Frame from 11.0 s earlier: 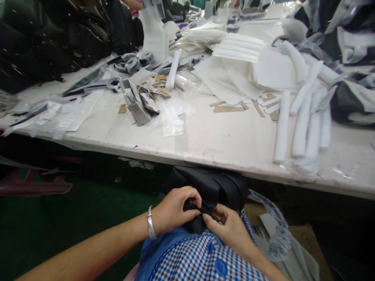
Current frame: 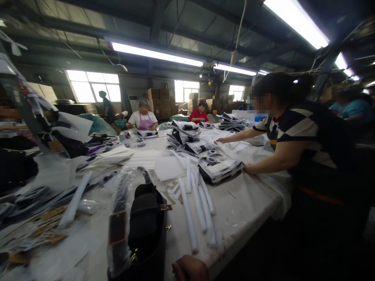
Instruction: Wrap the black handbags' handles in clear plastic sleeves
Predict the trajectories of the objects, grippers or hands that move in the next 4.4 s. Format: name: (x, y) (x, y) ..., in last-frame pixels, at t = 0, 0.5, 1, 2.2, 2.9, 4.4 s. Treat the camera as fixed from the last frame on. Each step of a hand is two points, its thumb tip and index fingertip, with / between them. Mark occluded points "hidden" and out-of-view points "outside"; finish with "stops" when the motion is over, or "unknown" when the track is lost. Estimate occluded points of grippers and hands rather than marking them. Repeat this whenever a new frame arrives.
black handbag: (142, 234) (142, 234) (142, 234) (131, 252) (128, 255) (136, 239)

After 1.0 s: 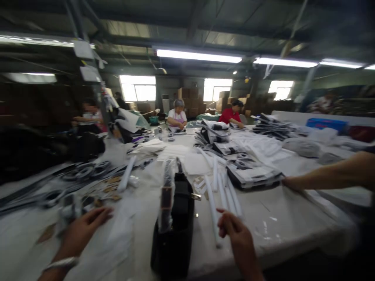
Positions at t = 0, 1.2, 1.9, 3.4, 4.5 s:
black handbag: (175, 222) (163, 227) (161, 228) (169, 217) (161, 222)
clear plastic sleeve: hidden outside outside outside (155, 257)
left hand: (117, 207)/(111, 211) outside outside (153, 250)/(157, 248) (151, 270)/(160, 262)
right hand: (222, 219)/(215, 217) (158, 280)/(163, 278) outside (161, 254)/(163, 260) (155, 255)/(157, 274)

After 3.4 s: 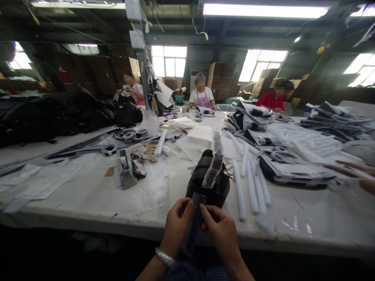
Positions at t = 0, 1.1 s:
clear plastic sleeve: (193, 222) (196, 207)
left hand: (193, 202)/(194, 202) (193, 214)/(199, 212)

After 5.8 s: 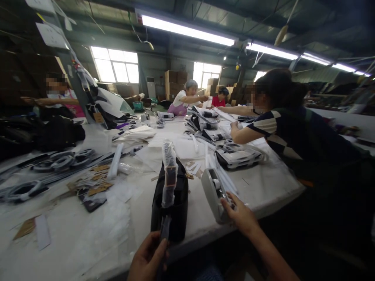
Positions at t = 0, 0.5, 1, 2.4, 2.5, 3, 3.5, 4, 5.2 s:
black handbag: (171, 201) (169, 202) (169, 201) (166, 198) (167, 198) (168, 199) (166, 200) (160, 201) (161, 206)
gray tape dispenser: (217, 195) (210, 201) stops
clear plastic sleeve: (165, 234) (162, 242) (162, 246) (160, 244) (162, 237) (165, 238) (163, 238) (156, 250) (160, 234)
left hand: (169, 239)/(168, 238) (168, 239)/(167, 232) (167, 241)/(165, 235) (161, 242)/(167, 239) (159, 236)/(166, 243) (163, 237)/(167, 254) (162, 238)/(167, 250) (159, 240)/(164, 250) (156, 236)/(164, 243)
right hand: (222, 199)/(226, 193) (226, 197)/(224, 198) (240, 209)/(236, 209) (168, 233)/(165, 235) (167, 233)/(166, 235) (167, 233)/(166, 236) (174, 232)/(174, 235) (161, 241)/(146, 239) (181, 219)/(177, 219)

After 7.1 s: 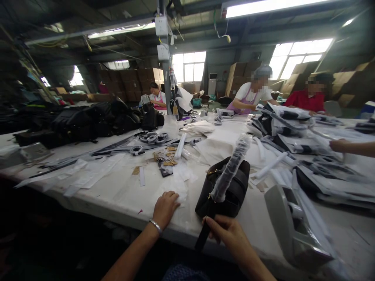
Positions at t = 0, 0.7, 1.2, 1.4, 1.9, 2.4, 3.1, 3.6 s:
clear plastic sleeve: (173, 192) (165, 243) (157, 256) (157, 256) (176, 245) (204, 212) (200, 210) (204, 206)
left hand: (178, 203)/(181, 197) (174, 230)/(171, 212) (168, 236)/(166, 217) (170, 236)/(168, 217) (188, 224)/(185, 208) (210, 200)/(205, 192) (202, 204)/(202, 204) (203, 216)/(210, 209)
right hand: (206, 217)/(204, 227) (206, 208)/(201, 208) (201, 205)/(198, 203) (202, 206)/(199, 204) (199, 210)/(195, 210) (211, 212)/(208, 214) (205, 201)/(205, 212) (208, 203)/(205, 215)

